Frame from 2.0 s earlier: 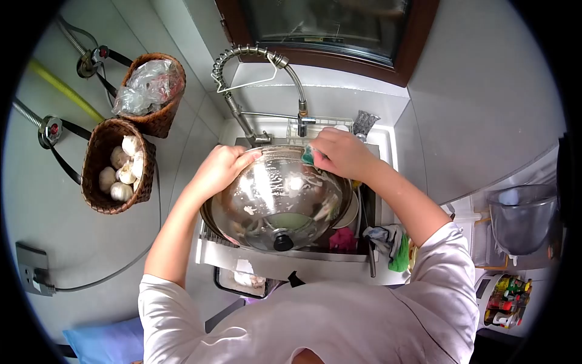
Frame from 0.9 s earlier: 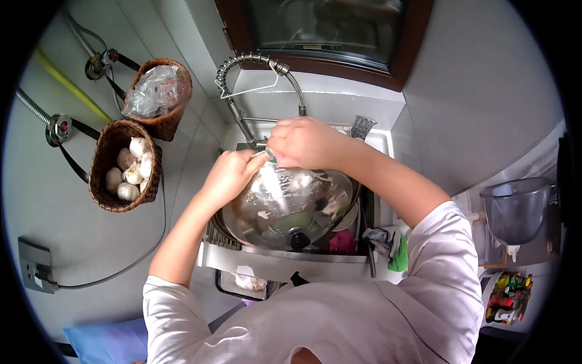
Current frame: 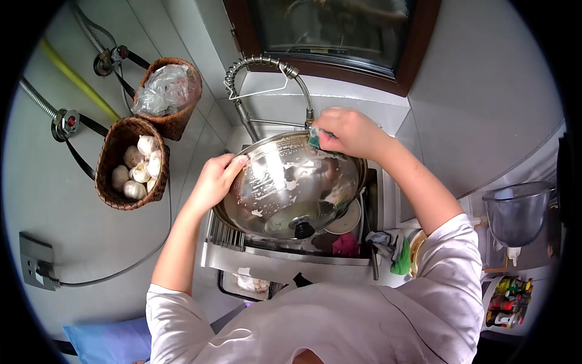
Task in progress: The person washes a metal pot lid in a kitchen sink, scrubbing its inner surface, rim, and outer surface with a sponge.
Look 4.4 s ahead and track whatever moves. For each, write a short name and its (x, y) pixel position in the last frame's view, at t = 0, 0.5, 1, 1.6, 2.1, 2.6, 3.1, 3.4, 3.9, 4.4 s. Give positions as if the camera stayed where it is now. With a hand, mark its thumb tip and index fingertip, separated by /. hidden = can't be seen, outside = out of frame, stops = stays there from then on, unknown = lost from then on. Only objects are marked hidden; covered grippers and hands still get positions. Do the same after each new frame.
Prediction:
metal pot lid with black knob: (289, 187) (295, 190) (300, 192) (288, 181) (282, 195) (283, 195) (301, 198) (286, 175) (296, 189) (281, 166)
green sponge: (315, 139) (292, 141) (290, 139) (321, 123) (303, 145) (299, 142) (280, 156) (351, 127) (264, 163) (362, 138)
left hand: (245, 158)/(239, 171) (255, 151)/(250, 159) (249, 150)/(246, 164) (228, 150)/(230, 162) (247, 158)/(237, 171) (247, 154)/(236, 169) (257, 159)/(249, 168) (207, 165)/(212, 178) (264, 169)/(255, 176) (198, 174)/(209, 180)
right hand: (322, 137)/(322, 132) (300, 141)/(298, 132) (299, 139)/(297, 129) (325, 133)/(324, 122) (314, 150)/(314, 138) (305, 145)/(302, 135) (289, 157)/(290, 143) (353, 127)/(351, 121) (287, 168)/(284, 157) (358, 127)/(356, 118)

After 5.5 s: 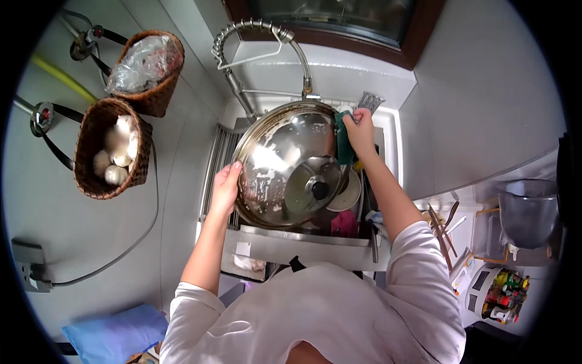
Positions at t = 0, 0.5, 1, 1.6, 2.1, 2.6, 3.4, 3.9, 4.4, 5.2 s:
metal pot lid with black knob: (291, 165) (295, 171) (307, 169) (321, 173) stops
green sponge: (344, 138) (318, 143) (301, 150) (316, 142) (326, 137) (327, 138) (328, 138) (309, 147) (302, 154) (322, 155)
left hand: (237, 163)/(245, 169) (271, 170)/(270, 166) (294, 177)/(276, 154) (310, 180)/(295, 163) (313, 175)/(297, 157) (315, 176)/(299, 157) (313, 175)/(297, 156) (309, 178)/(292, 159) (303, 176)/(290, 159) (311, 180)/(294, 169)
right hand: (346, 114)/(352, 114) (322, 137)/(328, 135) (289, 161)/(287, 150) (322, 144)/(321, 144) (328, 141)/(326, 136) (329, 144)/(328, 140) (330, 142)/(328, 138) (316, 149)/(313, 143) (301, 161)/(302, 150) (322, 145)/(321, 144)

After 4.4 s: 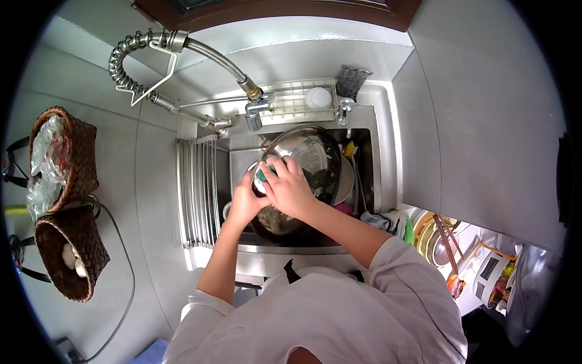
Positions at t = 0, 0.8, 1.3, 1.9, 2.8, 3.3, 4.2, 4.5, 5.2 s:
metal pot lid with black knob: (296, 182) (297, 183) (294, 182) (292, 184) (290, 183) (289, 182) (282, 186) (288, 181) (275, 189)
green sponge: (267, 172) (295, 165) (309, 161) (294, 171) hidden hidden (295, 158) (281, 187) (289, 173)
left hand: (275, 195)/(257, 174) (285, 199)/(264, 185) (284, 201)/(262, 183) (282, 197)/(261, 175) (275, 203)/(254, 180) (267, 199)/(250, 189) (274, 209)/(249, 193) (271, 208)/(247, 194) (231, 192)/(240, 196)
right hand: (267, 182)/(266, 167) (292, 153)/(291, 152) (304, 138)/(303, 139) (288, 148)/(287, 148) (266, 173)/(265, 171) (256, 195)/(257, 191) (286, 138)/(285, 140) (249, 197)/(247, 193) (266, 145)/(269, 147)

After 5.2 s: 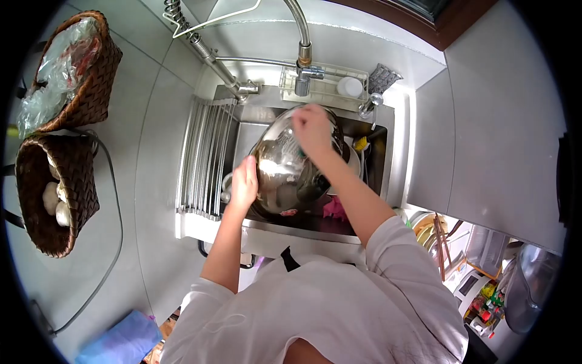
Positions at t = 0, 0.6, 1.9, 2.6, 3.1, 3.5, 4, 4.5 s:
metal pot lid with black knob: (295, 163) (295, 162) (306, 160) stops
green sponge: (311, 150) (317, 141) hidden (314, 154) (306, 166) (314, 154) (311, 156) hidden
left hand: (250, 157)/(255, 164) (267, 181)/(265, 177) (289, 182)/(270, 174) (292, 186)/(273, 176) stops
right hand: (295, 118)/(297, 120) (314, 114)/(313, 115) (280, 157)/(280, 157) (310, 129)/(311, 129) (301, 138)/(303, 139) (308, 127)/(311, 130) (301, 129)/(303, 131) (296, 134)/(300, 138)

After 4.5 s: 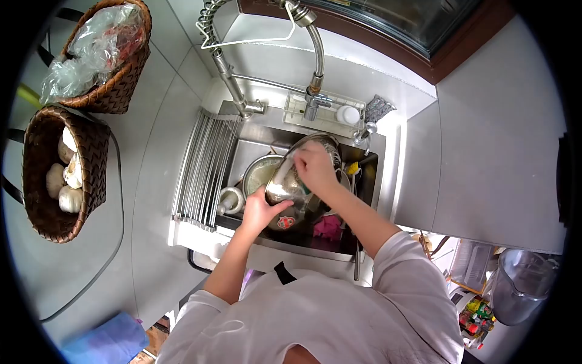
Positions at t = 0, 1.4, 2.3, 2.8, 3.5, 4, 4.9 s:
right hand: (299, 154)/(302, 158) (286, 168)/(285, 164) (280, 182)/(281, 177) (291, 160)/(293, 159) (291, 161)/(295, 164) (286, 166)/(289, 169) (272, 189)/(274, 189)

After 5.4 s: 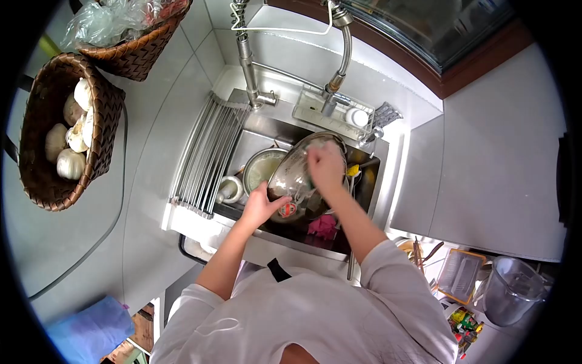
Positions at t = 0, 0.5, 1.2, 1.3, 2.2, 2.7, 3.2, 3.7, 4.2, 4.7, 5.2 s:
metal pot lid with black knob: (306, 176) (307, 175) (302, 178) (302, 178) (302, 177) (310, 173) (311, 176) (333, 183) (337, 184) stops
green sponge: (312, 179) (329, 167) (317, 163) (316, 164) (330, 162) (317, 181) (335, 164) (350, 174) (342, 171) hidden hidden
left hand: (288, 200)/(270, 192) (289, 200)/(272, 189) (269, 189)/(270, 184) (266, 191)/(267, 187) (272, 183)/(272, 170) (263, 164)/(267, 176) (301, 175)/(288, 168) (331, 190)/(318, 177) (323, 193)/(311, 181) (331, 194)/(319, 178) (327, 191)/(316, 175)
right hand: (312, 151)/(314, 153) (327, 143)/(327, 147) (320, 138)/(321, 138) (319, 138)/(322, 137) (333, 148)/(337, 144) (278, 175)/(278, 172) (337, 139)/(337, 138) (355, 146)/(356, 144) (332, 175)/(334, 168) (337, 170)/(337, 166) (333, 174)/(333, 174)

